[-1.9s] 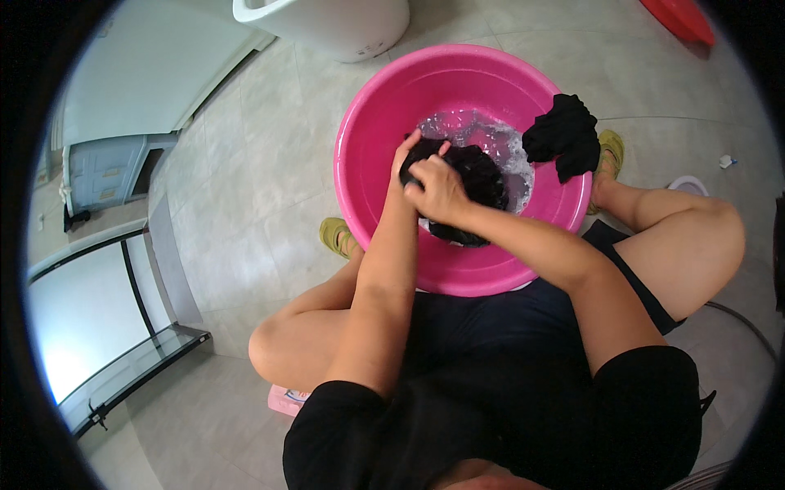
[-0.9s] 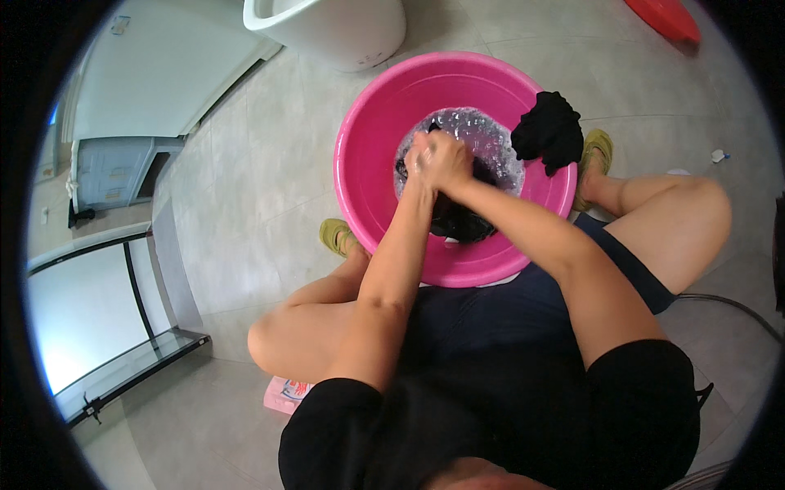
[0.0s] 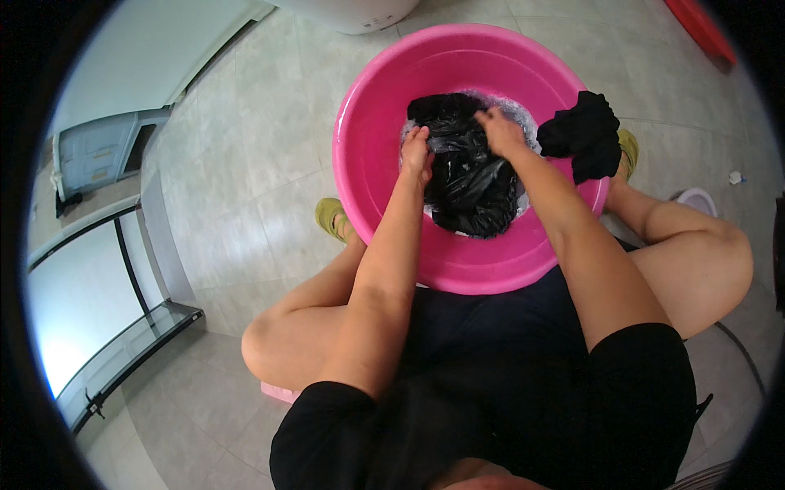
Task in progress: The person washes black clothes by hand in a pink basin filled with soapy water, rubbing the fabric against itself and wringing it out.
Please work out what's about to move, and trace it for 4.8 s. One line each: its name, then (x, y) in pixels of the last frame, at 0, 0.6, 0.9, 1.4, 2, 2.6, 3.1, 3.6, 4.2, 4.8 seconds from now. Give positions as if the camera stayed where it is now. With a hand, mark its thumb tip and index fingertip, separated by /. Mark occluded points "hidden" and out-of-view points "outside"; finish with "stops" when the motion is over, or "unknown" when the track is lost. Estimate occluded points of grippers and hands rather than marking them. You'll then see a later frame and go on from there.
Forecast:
black shorts with white tag: (462, 165) (476, 171) (484, 186) (460, 195) (472, 179) (455, 152) (485, 173) (466, 171) (441, 145) (495, 181)
left hand: (428, 124)/(422, 124) (418, 118)/(433, 112) (434, 114)/(455, 112) (434, 105)/(447, 111) (417, 117)/(427, 109) (378, 104)/(405, 103) (407, 115)/(424, 130) (462, 148)/(446, 113) (366, 97)/(392, 93) (404, 103)/(433, 120)
right hand: (496, 123)/(488, 108) (404, 191)/(418, 178) (421, 156)/(432, 147) (443, 115)/(448, 119) (449, 158)/(437, 129) (391, 189)/(396, 157) (401, 151)/(417, 144) (438, 119)/(441, 94) (460, 126)/(464, 108) (425, 124)/(435, 111)

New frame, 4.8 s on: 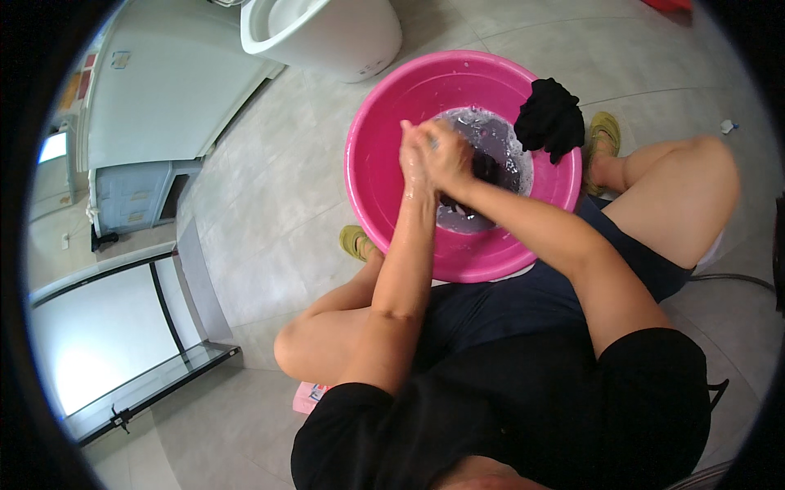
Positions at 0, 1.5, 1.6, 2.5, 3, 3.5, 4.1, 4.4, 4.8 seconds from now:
black shorts with white tag: (472, 174) (421, 158) (434, 156) (439, 172) (423, 171) (426, 153) (448, 167) (440, 161) (420, 166)
left hand: (389, 128)/(414, 137) (373, 135)/(387, 133) (378, 134)/(396, 133) (412, 118)/(416, 119) (413, 157)/(406, 143) (369, 130)/(383, 126) (383, 136)/(404, 138) (380, 105)/(411, 117) (356, 118)/(362, 126)
right hand: (403, 136)/(410, 127) (376, 195)/(377, 172) (384, 163)/(395, 150) (434, 110)/(435, 122) (409, 137)/(408, 108) (440, 123)/(431, 101) (389, 146)/(404, 143) (440, 98)/(443, 113) (449, 163)/(447, 160)

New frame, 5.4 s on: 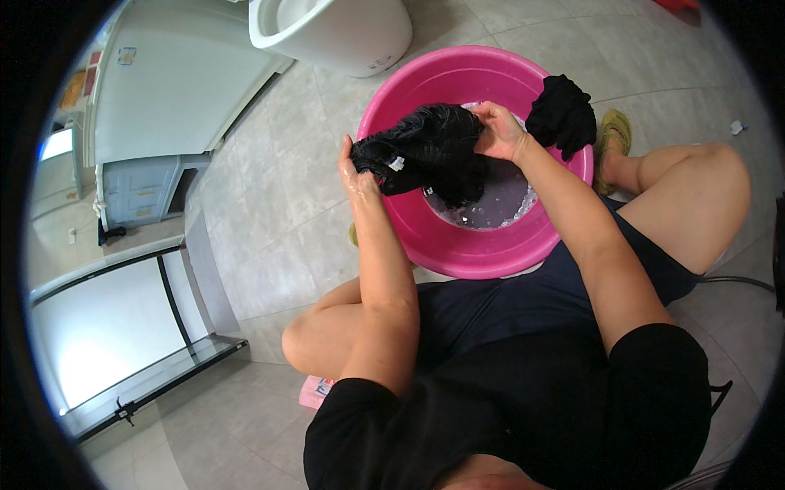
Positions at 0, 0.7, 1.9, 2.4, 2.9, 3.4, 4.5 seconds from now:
black shorts with white tag: (429, 149) (447, 158) (385, 131) (474, 184) (466, 190) (478, 181) (456, 169)
left hand: (344, 136)/(365, 134) (406, 163)/(398, 132) (250, 141)/(284, 101) (434, 158)/(431, 156) (422, 155)/(428, 163) (422, 124)/(436, 117) (419, 119)/(410, 109)
right hand: (473, 104)/(447, 115) (501, 111)/(477, 102) (436, 25)/(390, 39) (485, 141)/(494, 137) (468, 153)/(470, 141) (425, 150)/(429, 141) (424, 103)/(435, 98)

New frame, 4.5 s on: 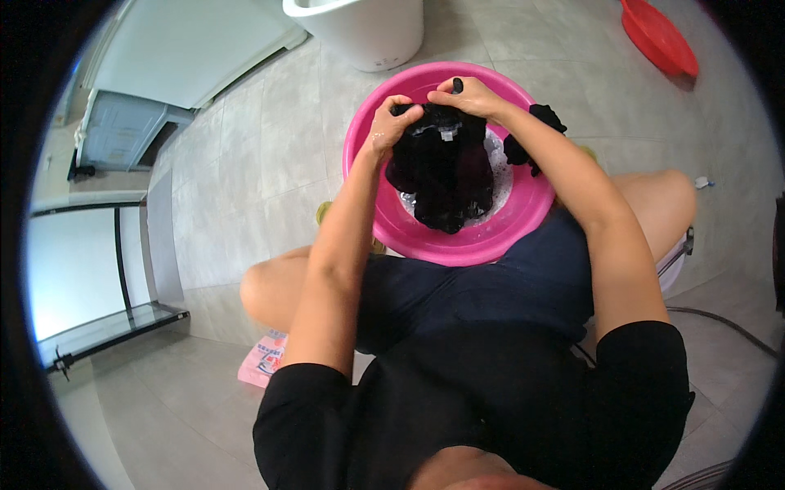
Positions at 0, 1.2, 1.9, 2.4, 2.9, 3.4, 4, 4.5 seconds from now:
black shorts with white tag: (442, 165) (428, 135) (464, 139) (437, 121) (433, 120) (448, 107) (487, 107) (555, 89)
left hand: (421, 114)/(414, 105) (409, 39)/(377, 27) (493, 117)/(487, 99) (459, 93)/(453, 75) (442, 71)/(440, 83) (426, 64)/(436, 92) (446, 113)/(446, 113) (434, 138)/(435, 138)
right hand: (431, 101)/(439, 101) (405, 96)/(402, 29) (433, 71)/(445, 67) (445, 92)/(425, 80) (433, 131)/(431, 117) (442, 83)/(435, 74) (466, 99)/(452, 94) (582, 21)/outside

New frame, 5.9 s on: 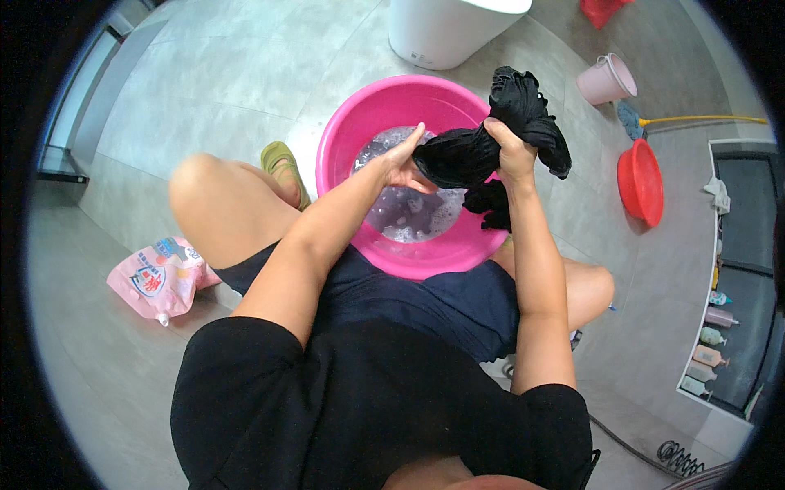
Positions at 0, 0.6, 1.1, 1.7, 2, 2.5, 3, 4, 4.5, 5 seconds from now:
black shorts with white tag: (497, 137) (508, 138) (501, 131) (500, 124) (505, 130) (504, 138) (484, 129) (479, 149) (454, 113) (429, 117)
left hand: (421, 120)/(441, 151) (474, 151)/(477, 149) (461, 187)/(468, 179) (426, 135)/(439, 93) (430, 111)/(450, 118) (464, 104)/(446, 105) (459, 214)/(459, 206) (429, 144)/(433, 121) (411, 88)/(454, 107) (427, 110)/(439, 112)
right hand: (487, 123)/(493, 110) (502, 118)/(507, 123) (494, 107)/(492, 105) (490, 122)/(493, 112) (467, 152)/(479, 129) (502, 116)/(500, 107) (464, 123)/(459, 120) (468, 133)/(472, 128) (441, 124)/(443, 105) (420, 134)/(446, 101)

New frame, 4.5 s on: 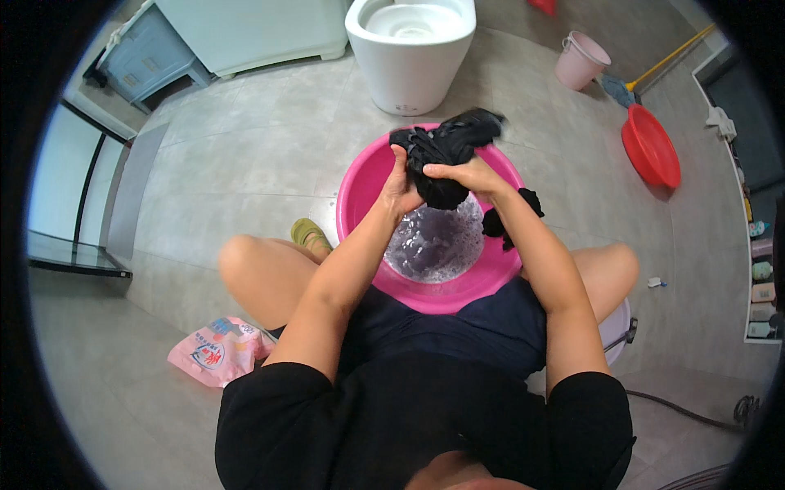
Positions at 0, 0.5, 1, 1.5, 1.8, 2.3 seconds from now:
black shorts with white tag: (442, 153) (422, 163) (390, 161) (401, 161) (400, 163) (361, 151)
small black garment: (510, 218) (510, 218) (507, 216) (515, 147) (450, 185) (392, 148)
left hand: (396, 144)/(442, 147) (418, 158)/(431, 155) (372, 150)/(385, 142) (380, 152)/(400, 140) (390, 152)/(411, 142) (338, 141)/(356, 125)
right hand: (430, 167)/(430, 148) (418, 181)/(432, 144) (520, 237)/(504, 206) (518, 136)/(522, 121) (411, 132)/(430, 122) (520, 199)/(544, 196)

